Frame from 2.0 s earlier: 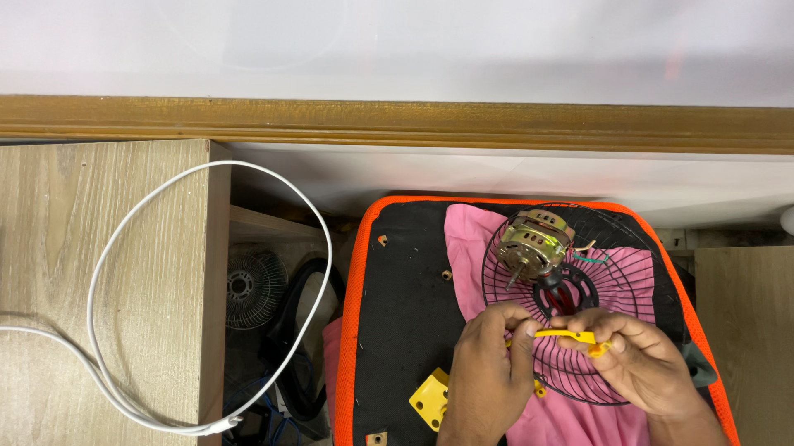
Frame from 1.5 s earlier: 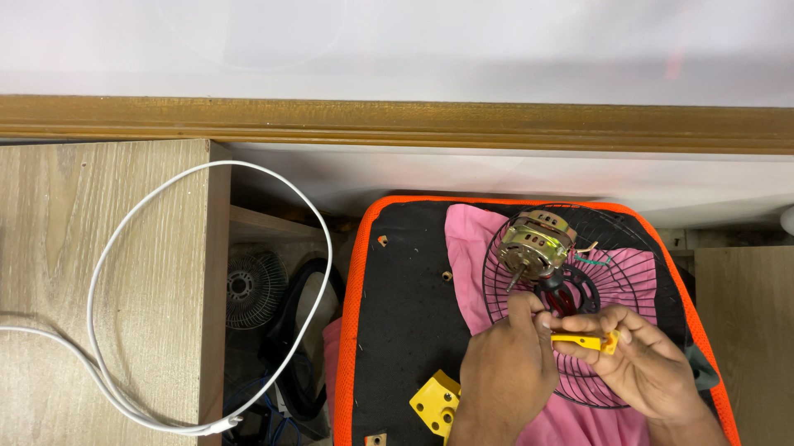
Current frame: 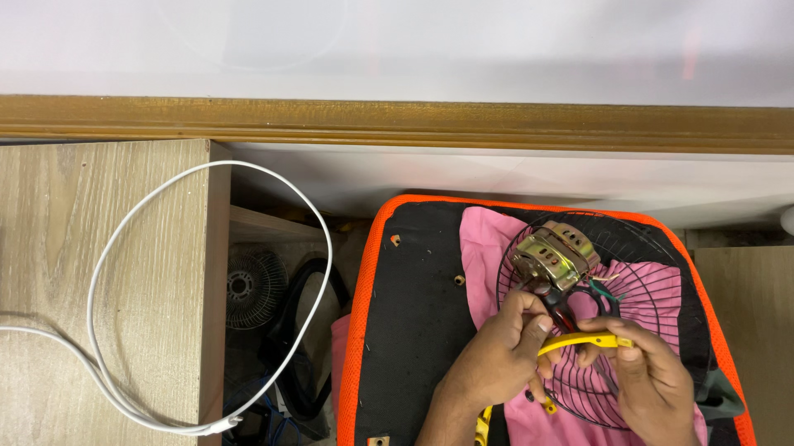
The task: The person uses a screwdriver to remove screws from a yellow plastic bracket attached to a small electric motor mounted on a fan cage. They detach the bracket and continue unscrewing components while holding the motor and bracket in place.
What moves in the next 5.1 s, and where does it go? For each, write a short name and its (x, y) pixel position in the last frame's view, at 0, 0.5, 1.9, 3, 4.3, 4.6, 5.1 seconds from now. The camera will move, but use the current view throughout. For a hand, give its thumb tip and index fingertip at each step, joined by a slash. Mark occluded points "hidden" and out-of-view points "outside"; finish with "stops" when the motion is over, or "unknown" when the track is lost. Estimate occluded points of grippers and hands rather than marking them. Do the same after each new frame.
yellow plastic bracket: (564, 341) (560, 352) (537, 339) (576, 347) (588, 348) (589, 345) (453, 433)
left hand: (549, 320)/(545, 321) (544, 335)/(541, 336) (505, 319)/(510, 319) (566, 336)/(558, 323) (608, 352)/(601, 349) (610, 352)/(593, 340) (612, 345)/(598, 334)
right hand: (626, 350)/(607, 324) (613, 366)/(603, 340) (575, 348)/(569, 321) (580, 353)/(570, 335) (587, 349)/(576, 336) (582, 350)/(573, 335) (591, 346)/(577, 338)

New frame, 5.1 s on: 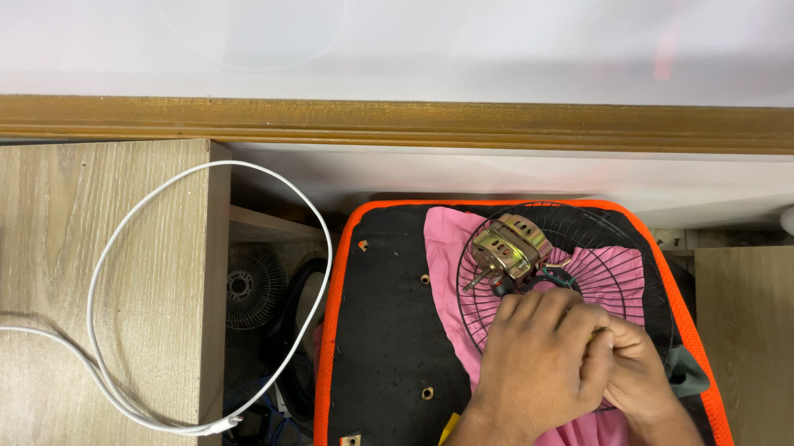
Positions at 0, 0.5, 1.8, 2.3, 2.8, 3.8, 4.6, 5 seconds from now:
yellow plastic bracket: (449, 429) (582, 333) (561, 323) stops
small metal screw: hidden (596, 331) (580, 314) stops
left hand: (605, 338)/(591, 328) (598, 341)/(591, 315) (569, 329)/(563, 313) (575, 324)/(561, 307) (570, 325)/(557, 310) (573, 318)/(558, 305) (570, 320)/(554, 321) (574, 322)/(554, 316)
right hand: (585, 342)/(571, 333) (599, 339)/(574, 316) (592, 325)/(592, 308) (583, 321)/(583, 308) stops

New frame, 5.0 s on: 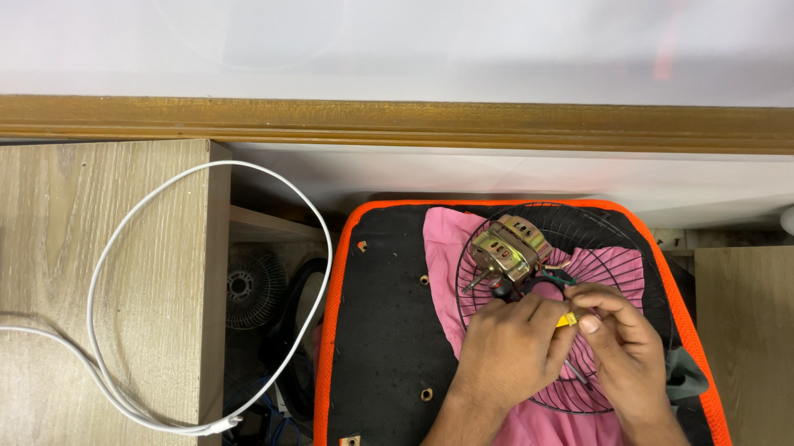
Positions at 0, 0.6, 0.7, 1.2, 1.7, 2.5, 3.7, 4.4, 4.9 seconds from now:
yellow plastic bracket: (564, 321) (565, 319) (565, 319) (562, 318) (565, 319) (564, 319) (566, 319) (560, 315) (519, 303)
red and black screwdriver: (572, 367) (572, 367) (572, 367) (572, 367) (572, 367) (572, 367) (572, 367) (572, 367) (542, 324)
left hand: (574, 323)/(554, 317) (574, 321)/(555, 317) (574, 323)/(555, 317) (572, 321)/(552, 315) (574, 322)/(552, 316) (574, 323)/(552, 316) (574, 325)/(556, 315) (569, 322)/(552, 309) (515, 315)/(528, 279)
right hand: (586, 321)/(580, 306) (583, 318)/(579, 310) (581, 315)/(575, 308) (584, 317)/(576, 305) (583, 319)/(579, 311) (583, 321)/(578, 311) (586, 320)/(579, 310) (597, 304)/(578, 299) (535, 345)/(539, 321)

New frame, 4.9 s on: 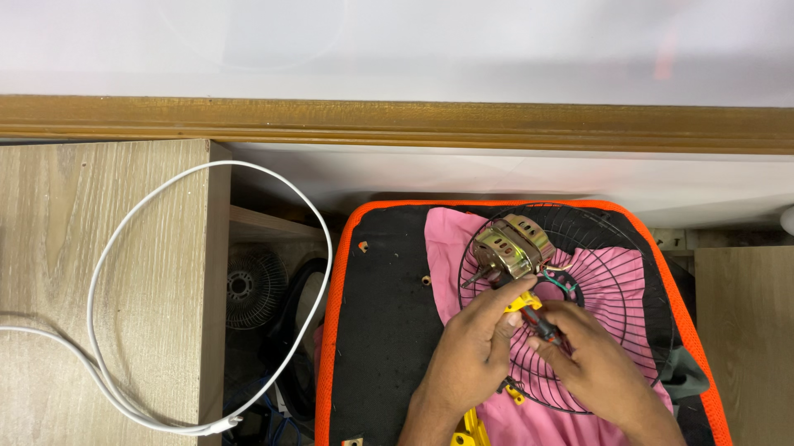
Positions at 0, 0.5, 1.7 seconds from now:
yellow plastic bracket: (519, 304) (518, 318) (539, 333)
red and black screwdriver: (541, 325) (634, 278) (664, 271)
left hand: (515, 316)/(527, 280) (527, 328)/(528, 292) (566, 344)/(542, 316)
right hand: (534, 346)/(538, 321) (628, 291)/(605, 286) (620, 291)/(621, 258)

